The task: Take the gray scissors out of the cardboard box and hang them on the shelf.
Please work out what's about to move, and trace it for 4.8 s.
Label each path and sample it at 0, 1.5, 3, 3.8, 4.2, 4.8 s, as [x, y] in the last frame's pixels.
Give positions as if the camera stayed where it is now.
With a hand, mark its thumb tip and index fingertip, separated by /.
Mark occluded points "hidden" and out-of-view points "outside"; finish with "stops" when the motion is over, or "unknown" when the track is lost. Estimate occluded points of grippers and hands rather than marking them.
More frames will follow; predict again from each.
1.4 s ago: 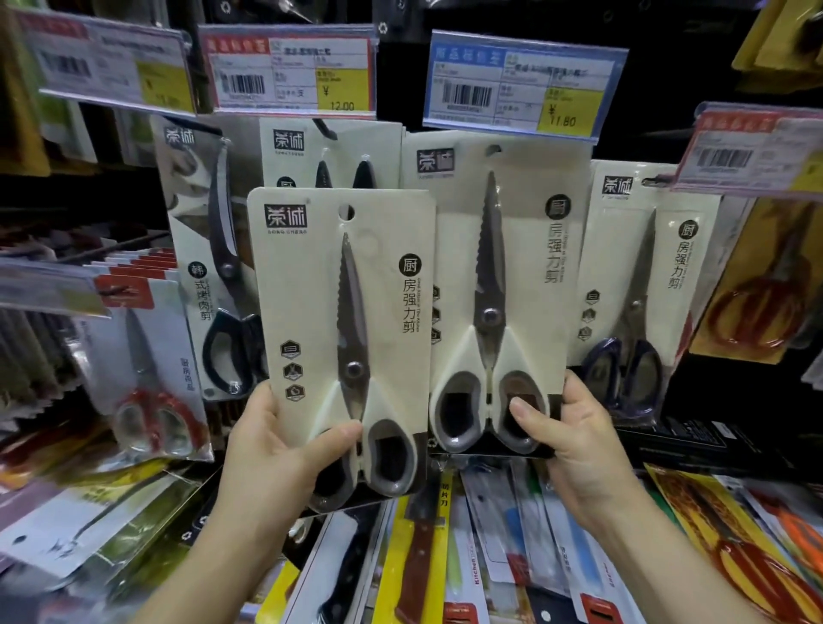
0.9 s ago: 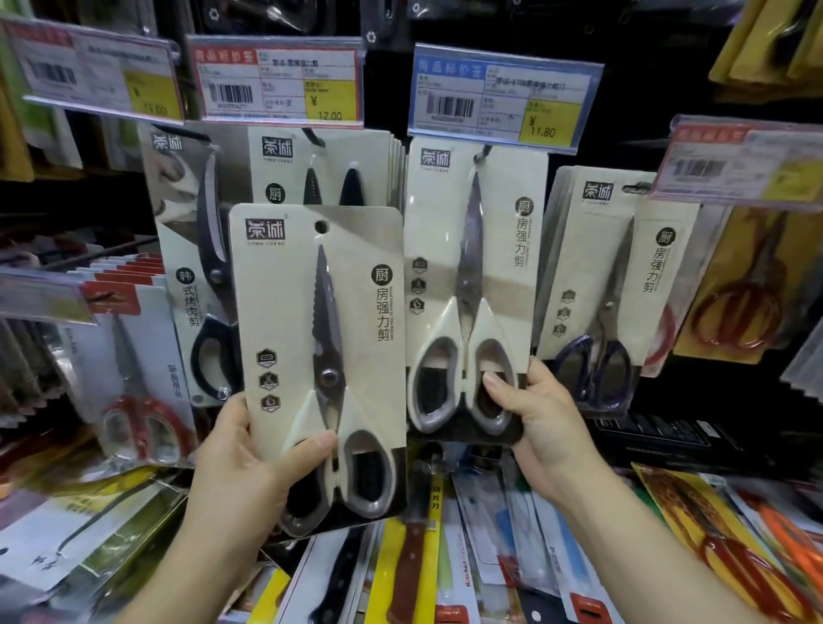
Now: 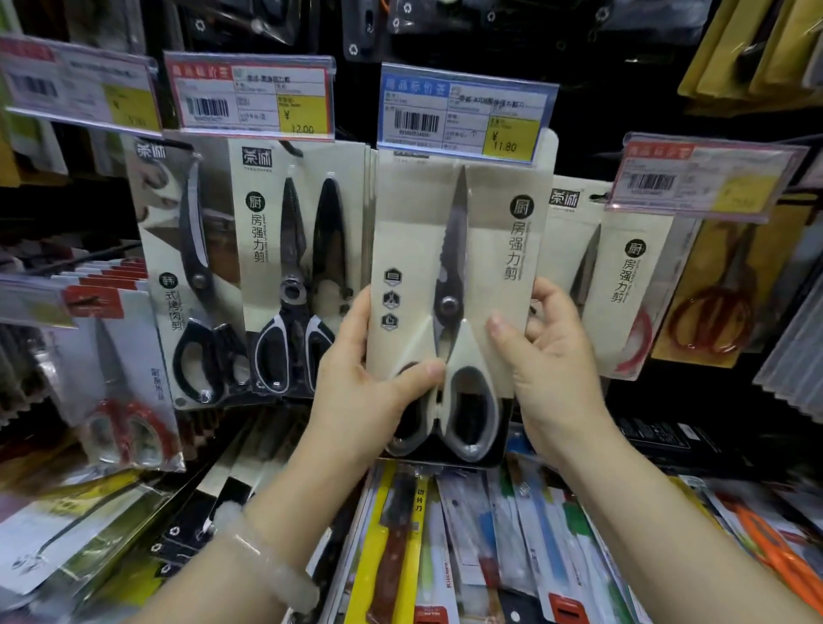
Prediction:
gray scissors on cream card: [453, 302] hidden hidden hidden [468, 282] [468, 282]
gray scissors on cream and brown card: hidden hidden outside outside [596, 470] [347, 358]
gray scissors on cream card: hidden hidden hidden outside [786, 501] [489, 325]
left hand: [446, 373]/[410, 289] outside outside outside [602, 533]/[574, 504] [338, 430]/[318, 392]
right hand: [487, 315]/[500, 277] outside unknown

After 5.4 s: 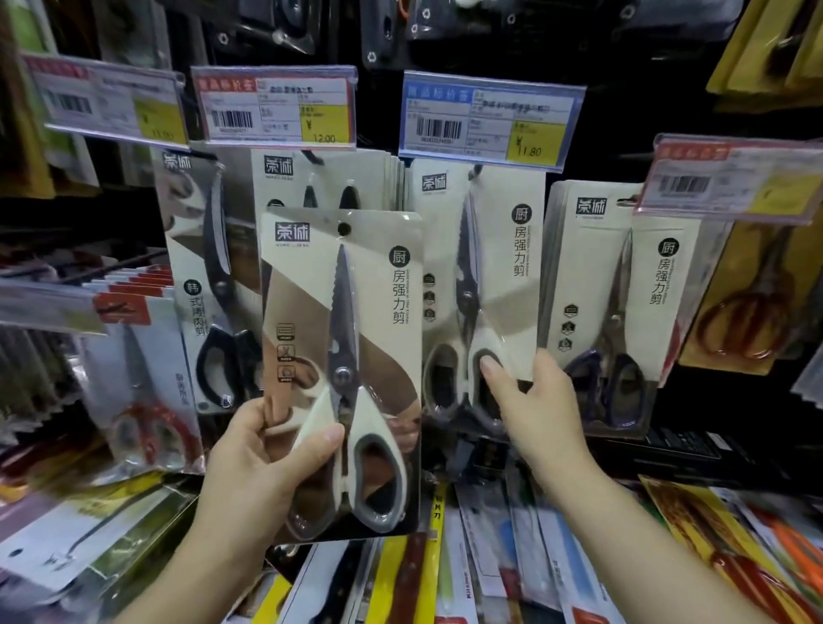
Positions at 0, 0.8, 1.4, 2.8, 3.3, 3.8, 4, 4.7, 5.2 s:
gray scissors on cream and brown card: [342, 373] [459, 321] [444, 281] stops
gray scissors on cream card: hidden hidden hidden hidden hidden outside outside outside [738, 499]
left hand: [338, 438]/[319, 401] [457, 374]/[429, 341] [551, 520]/[511, 446] unknown
right hand: [483, 357]/[488, 354] [494, 336]/[502, 299] [567, 505]/[564, 449] unknown

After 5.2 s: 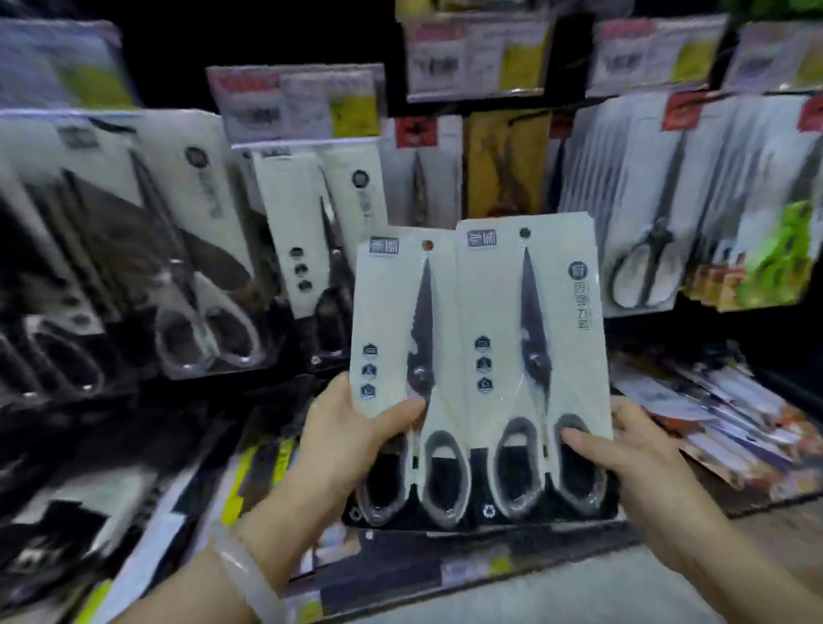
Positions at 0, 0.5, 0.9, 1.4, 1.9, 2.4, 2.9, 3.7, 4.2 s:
gray scissors on cream card: [411, 380] outside outside outside outside outside outside outside [107, 243]
gray scissors on cream card: [535, 371] [202, 355] [90, 274] [111, 288] [121, 273] [126, 275] [193, 234] hidden hidden
left hand: [429, 404]/[407, 381] [104, 419]/[92, 379] [30, 403]/[1, 380] [26, 415]/[1, 395] outside outside [64, 427]/[41, 401] [132, 305]/[81, 250] [191, 305]/[104, 268]
right hand: [556, 429]/[566, 408] [236, 423]/[291, 385] [169, 351]/[199, 318] [171, 368]/[211, 327] [200, 348]/[203, 314] [207, 341]/[206, 314] [248, 293]/[286, 301] [184, 284]/[170, 239] [226, 285]/[266, 240]

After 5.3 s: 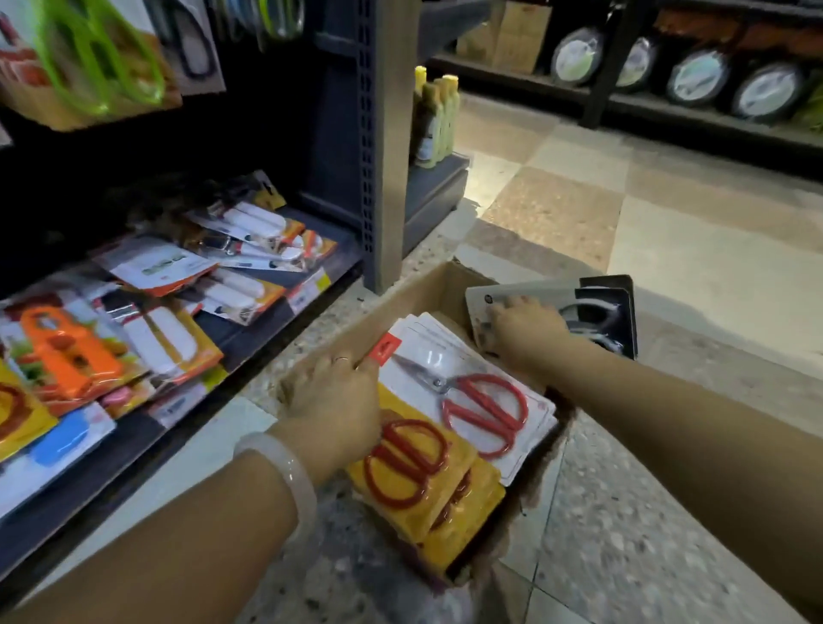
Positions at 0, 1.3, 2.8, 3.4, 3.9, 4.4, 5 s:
gray scissors on cream card: [550, 322] [384, 343] hidden hidden hidden hidden hidden
left hand: [383, 401]/[370, 352] [388, 347]/[376, 341] unknown
right hand: [486, 337]/[493, 306] [562, 317]/[570, 278] unknown

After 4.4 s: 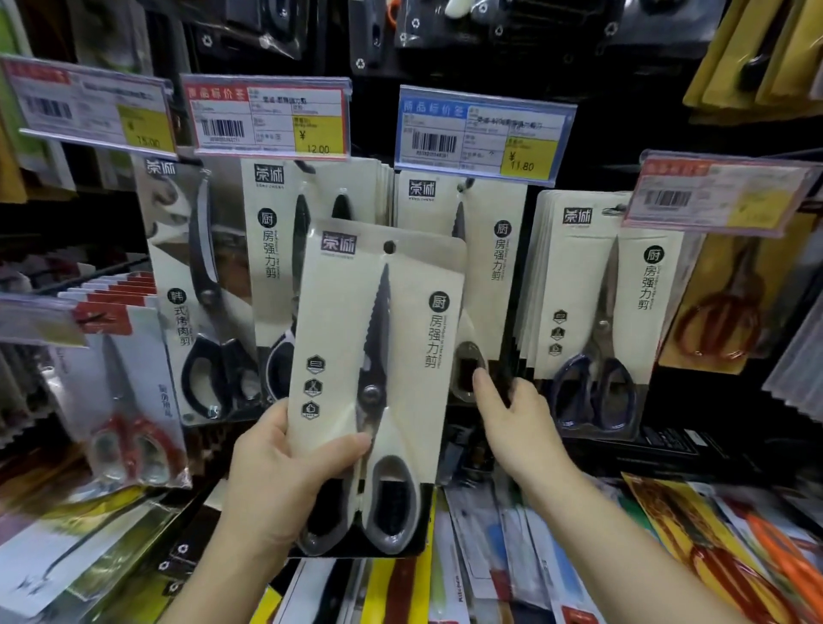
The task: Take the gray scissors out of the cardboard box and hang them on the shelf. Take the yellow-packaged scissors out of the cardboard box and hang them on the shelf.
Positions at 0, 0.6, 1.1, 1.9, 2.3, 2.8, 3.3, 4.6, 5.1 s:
gray scissors on cream card: [373, 389] [464, 346] [461, 305] hidden hidden hidden hidden hidden [666, 337]
red scissors on yellow giraffe card: outside outside outside outside outside outside outside outside [798, 434]
left hand: [379, 445]/[348, 403] [459, 402]/[433, 346] [453, 362]/[373, 329] outside outside outside outside outside [803, 480]/[769, 448]
right hand: [475, 364]/[491, 382] [496, 373]/[497, 350] [489, 345]/[496, 319] outside outside outside outside outside outside

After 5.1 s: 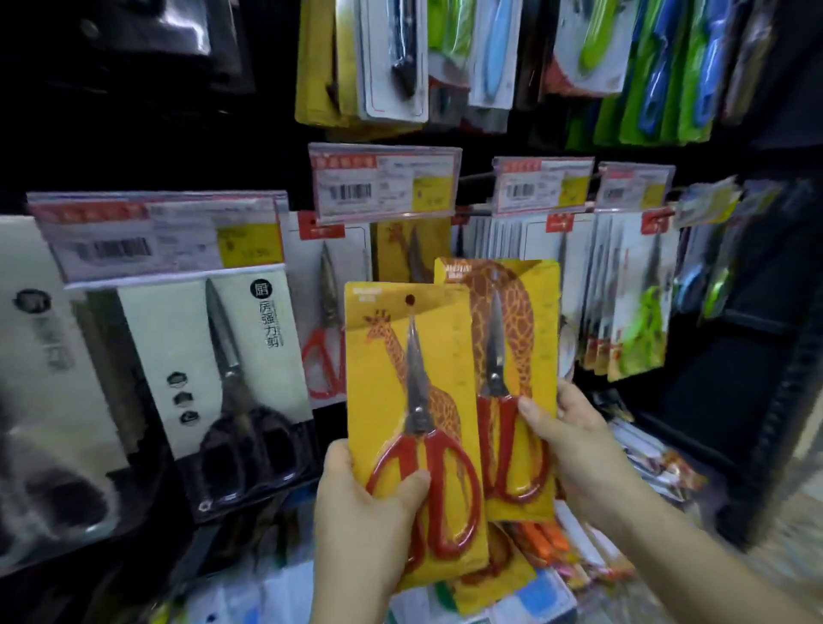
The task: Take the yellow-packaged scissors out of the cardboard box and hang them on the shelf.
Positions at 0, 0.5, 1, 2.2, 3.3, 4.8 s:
red scissors on yellow giraffe card: [415, 431] [436, 401] [444, 411] [513, 320] [456, 298] hidden
red scissors on yellow giraffe-pattern card: [504, 386] [516, 311] [461, 275] [418, 304] [418, 304] hidden
left hand: [428, 471]/[396, 453] [449, 436]/[417, 423] [451, 449]/[421, 431] [530, 369]/[495, 302] [513, 478]/[468, 406] outside
right hand: [511, 400]/[510, 385] [533, 326]/[521, 319] [485, 313]/[476, 327] [543, 323]/[564, 286] [526, 444]/[520, 426] outside

